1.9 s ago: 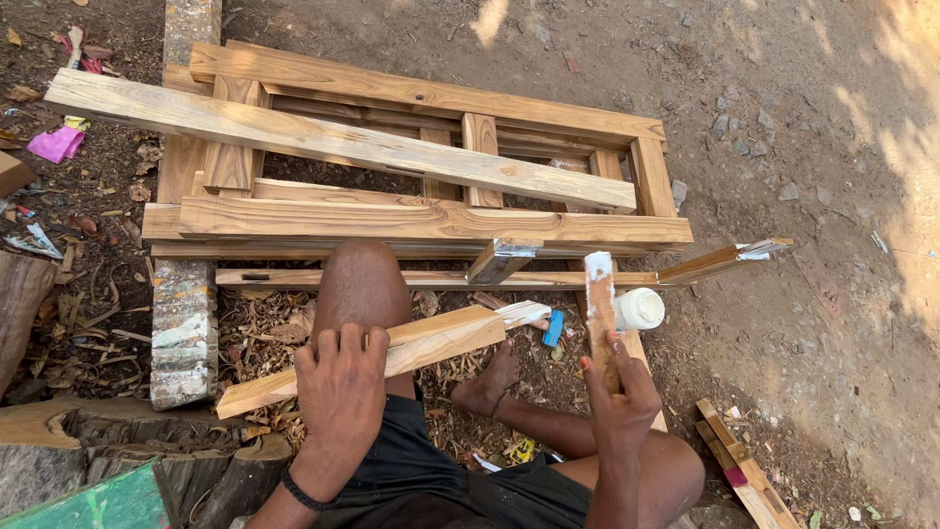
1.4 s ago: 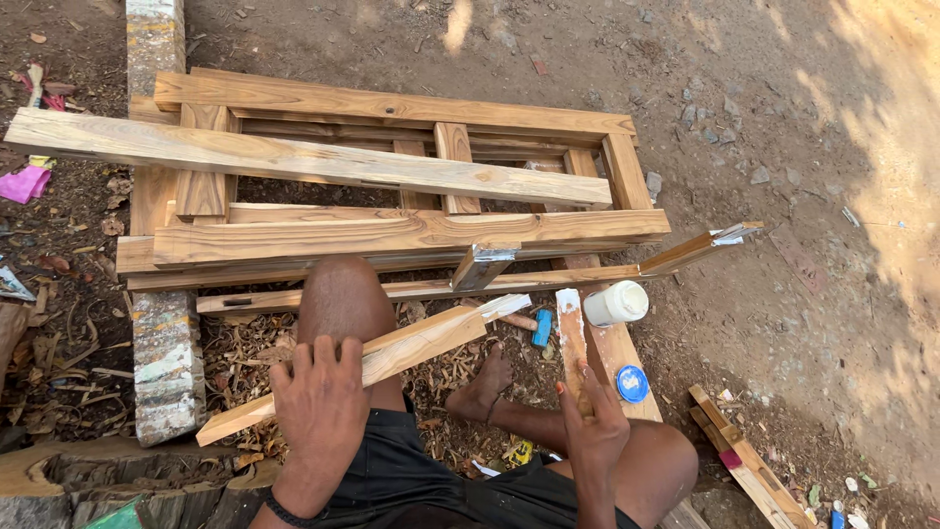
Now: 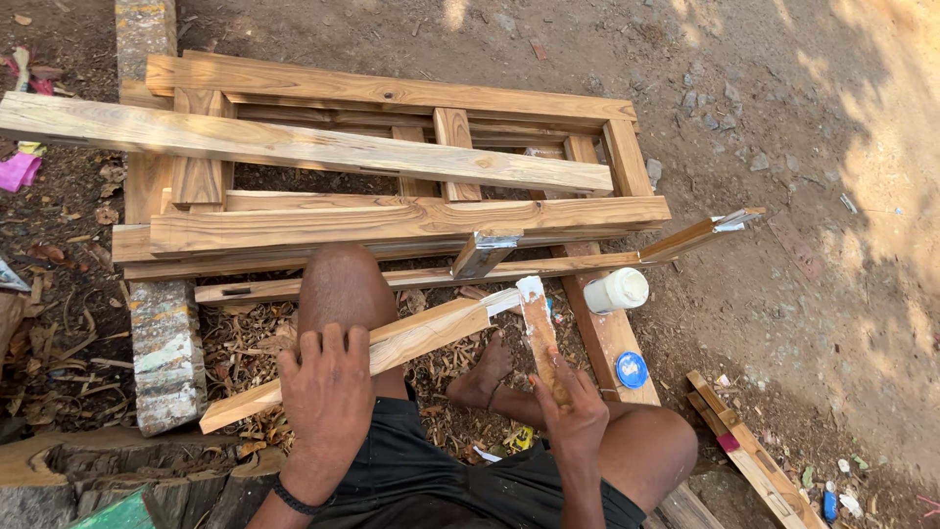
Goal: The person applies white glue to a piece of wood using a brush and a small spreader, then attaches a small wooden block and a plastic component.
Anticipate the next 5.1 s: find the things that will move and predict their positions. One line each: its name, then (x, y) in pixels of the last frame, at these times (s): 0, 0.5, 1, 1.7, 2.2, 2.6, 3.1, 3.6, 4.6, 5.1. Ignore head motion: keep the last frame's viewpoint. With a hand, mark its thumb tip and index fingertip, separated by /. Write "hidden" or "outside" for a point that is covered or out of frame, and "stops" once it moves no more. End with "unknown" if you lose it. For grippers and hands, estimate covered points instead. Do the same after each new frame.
wooden rail with tenon ends: (367, 354) (370, 350) (371, 351) (370, 355) (373, 355) (374, 316) (283, 266) (305, 318) (342, 306) (343, 305)
flat wooden glue spreader: (542, 338) (588, 338) (591, 340) (550, 348) (579, 348) (607, 352) (595, 326) (503, 241) (525, 238) (573, 276)
left hand: (350, 358)/(349, 351) (361, 368)/(345, 351) (365, 374)/(346, 352) (363, 375)/(347, 349) (361, 375)/(342, 348) (366, 344)/(329, 308) (362, 282)/(335, 253) (374, 328)/(360, 303) (396, 337)/(345, 270) (390, 334)/(343, 265)
right hand: (532, 380)/(552, 347) (567, 378)/(595, 353) (567, 379)/(593, 359) (541, 384)/(565, 360) (560, 376)/(587, 359) (588, 378)/(614, 360) (580, 347)/(596, 327) (491, 281)/(505, 263) (509, 276)/(531, 264) (557, 305)/(562, 306)

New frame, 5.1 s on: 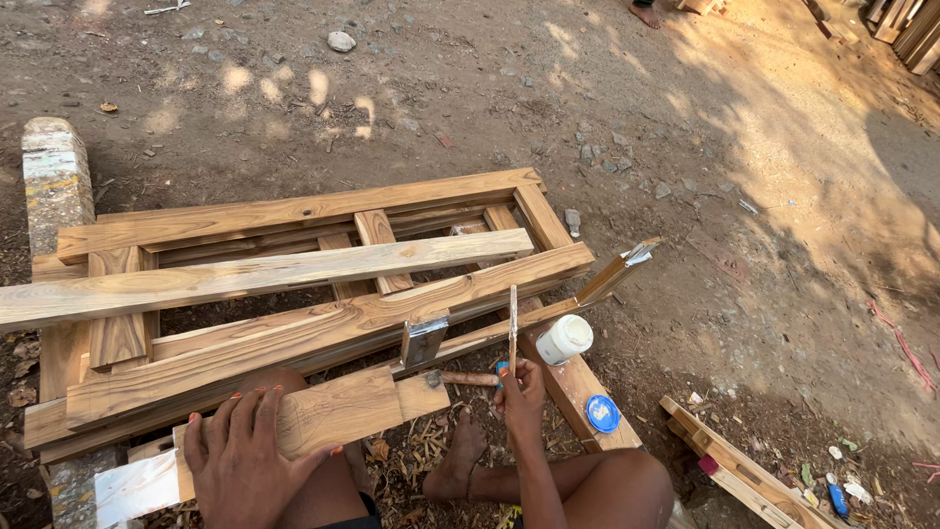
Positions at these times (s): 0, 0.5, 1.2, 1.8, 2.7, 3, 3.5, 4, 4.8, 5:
wooden rail with tenon ends: (279, 433) (275, 433) (276, 431) (281, 424) (294, 447) (277, 462) (312, 436) (319, 424) (311, 424) (321, 425)
flat wooden glue spreader: (513, 336) (522, 361) (577, 364) (605, 361) (617, 339) (597, 324) (614, 343) (610, 358) (590, 333) (542, 382)
left hand: (335, 450)/(273, 391) (330, 446)/(267, 393) (329, 447)/(271, 395) (334, 441)/(277, 390) (293, 456)/(259, 420) (234, 457)/(235, 439) (284, 431)/(278, 409) (340, 440)/(296, 395) (364, 449)/(301, 390) (366, 450)/(301, 397)
right hand: (504, 369)/(511, 368) (515, 395)/(522, 385) (585, 387)/(590, 376) (619, 379)/(625, 368) (631, 344)/(627, 343) (606, 329)/(609, 331) (621, 344)/(617, 337) (614, 361)/(615, 353) (590, 359)/(581, 361) (547, 399)/(538, 394)

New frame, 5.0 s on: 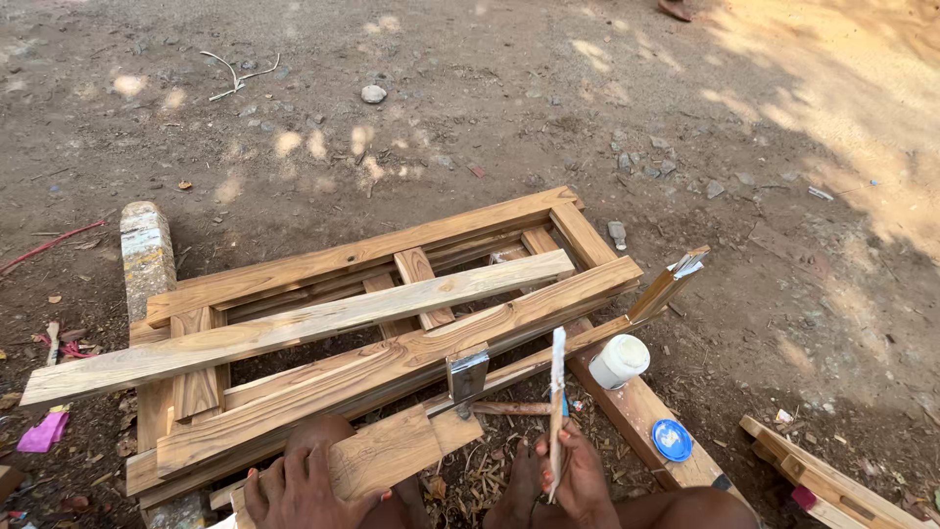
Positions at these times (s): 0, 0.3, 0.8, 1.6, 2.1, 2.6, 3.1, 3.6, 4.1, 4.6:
wooden rail with tenon ends: (335, 473) (316, 474) (300, 494) (307, 485) (310, 484) (304, 492) (289, 490) outside stops
flat wooden glue spreader: (557, 408) (499, 427) (483, 468) (453, 472) (433, 459) (478, 434) (524, 456) (492, 503) (436, 506) outside
left hand: (379, 496)/(315, 447) (373, 485)/(307, 438) (361, 500)/(283, 457) (365, 498)/(281, 465) (365, 495)/(282, 466) (365, 503)/(282, 466) (338, 507)/(278, 445) outside/(285, 521) stops
right hand: (564, 426)/(554, 421) (521, 452)/(510, 435) (506, 511)/(502, 469) outside/(479, 486) (470, 523)/(463, 478) (498, 491)/(496, 455) (535, 500)/(534, 463) outside/(511, 505) outside/(466, 517) outside

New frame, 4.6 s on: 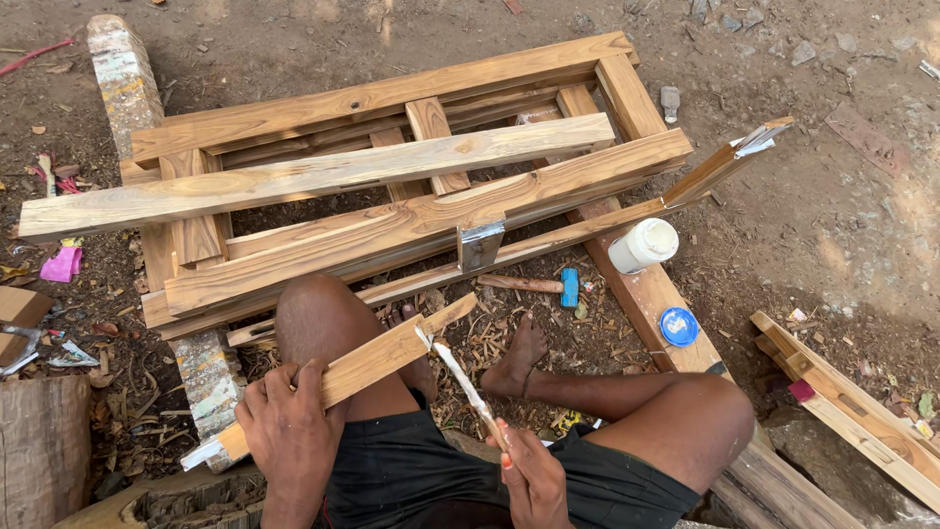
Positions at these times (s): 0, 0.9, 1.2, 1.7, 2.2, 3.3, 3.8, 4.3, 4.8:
wooden rail with tenon ends: (332, 379) (328, 382) (327, 387) (327, 385) (327, 388) (317, 353) (327, 337) (323, 327) (347, 322)
flat wooden glue spreader: (472, 395) (503, 362) (480, 365) (479, 365) (549, 351) (554, 323) (495, 325) (507, 353) (674, 265)
left hand: (343, 399)/(316, 366) (350, 395)/(326, 357) (347, 391)/(329, 358) (346, 386)/(333, 357) (342, 387)/(333, 360) (368, 363)/(315, 334) (372, 305)/(321, 295) (361, 302)/(320, 291) (371, 307)/(318, 307)
right hand: (505, 447)/(502, 412) (510, 411)/(512, 382) (492, 412)/(494, 384) (493, 413)/(495, 386) (544, 393)/(553, 365) (551, 374)/(565, 342) (504, 376)/(506, 348) (520, 389)/(523, 363) (690, 298)/(693, 298)

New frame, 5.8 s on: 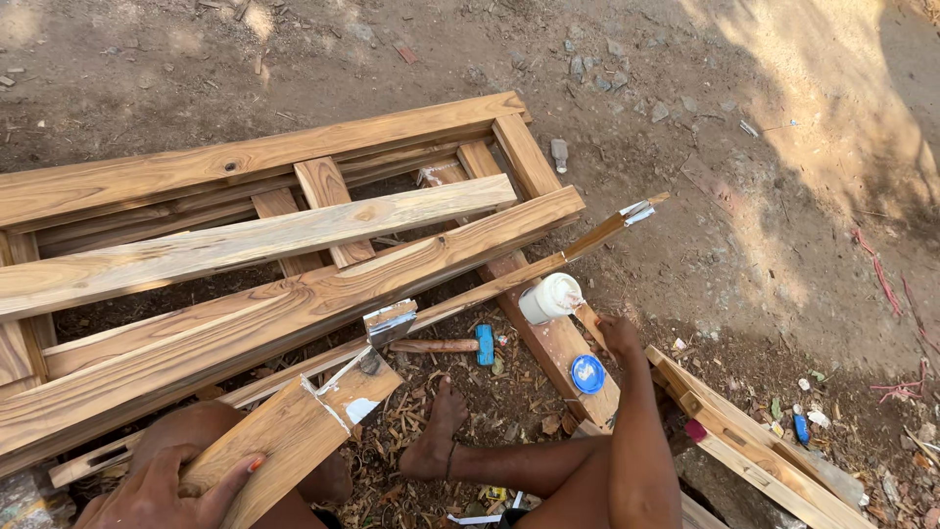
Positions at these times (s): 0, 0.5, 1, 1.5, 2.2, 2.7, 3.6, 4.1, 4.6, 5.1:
wooden rail with tenon ends: (242, 456) (224, 479) (200, 488) (191, 494) (199, 494) (206, 488) stops
flat wooden glue spreader: (590, 320) (572, 330) (553, 336) (425, 407) (454, 412) (392, 408) (452, 389) (398, 409) (408, 392) (393, 395)
left hand: (250, 459)/(182, 454) (262, 451)/(186, 451) (263, 441)/(193, 429) (259, 456)/(189, 442) (261, 451)/(188, 446) (264, 446)/(191, 443) (260, 442)/(186, 441) (264, 444)/(194, 444) (266, 441)/(188, 435) (265, 439)/(191, 432)
right hand: (598, 320)/(593, 311) (577, 333)/(565, 327) (568, 374)/(556, 348) (438, 462)/(439, 435) (456, 466)/(463, 442) (404, 453)/(400, 436) (455, 435)/(458, 412) (411, 457)/(408, 434) (421, 427)/(417, 407) (412, 439)/(408, 416)

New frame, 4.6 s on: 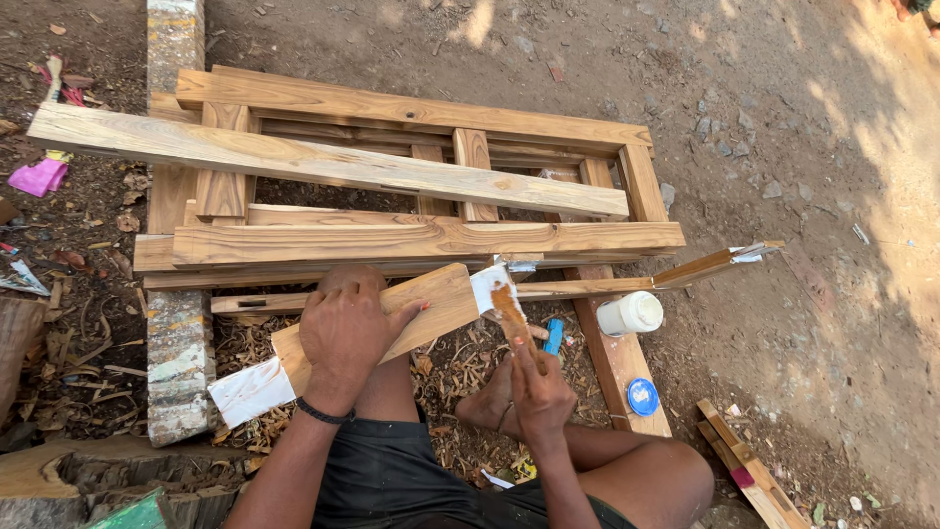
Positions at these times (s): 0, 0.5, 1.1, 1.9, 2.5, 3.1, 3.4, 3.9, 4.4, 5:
wooden rail with tenon ends: (370, 328) (374, 325) (374, 328) (372, 333) (366, 326) (359, 344) (356, 349) (363, 344) stops
flat wooden glue spreader: (514, 325) (510, 317) (550, 320) (502, 341) (599, 336) (583, 360) (535, 377) (506, 352) (520, 391) (489, 360)
left hand: (427, 306)/(370, 287) (428, 304)/(372, 286) (425, 306)/(371, 293) (424, 310)/(367, 300) (417, 315)/(364, 288) (384, 369)/(368, 343) (413, 374)/(365, 338) (422, 367)/(359, 314) stops
right hand: (515, 357)/(520, 337) (513, 358)/(520, 335) (542, 362)/(553, 341) (508, 379)/(513, 359) (580, 374)/(600, 353) (579, 403)/(583, 369) (551, 416)/(530, 385) (503, 398)/(519, 371) (515, 437)/(530, 408) (506, 414)/(502, 383)

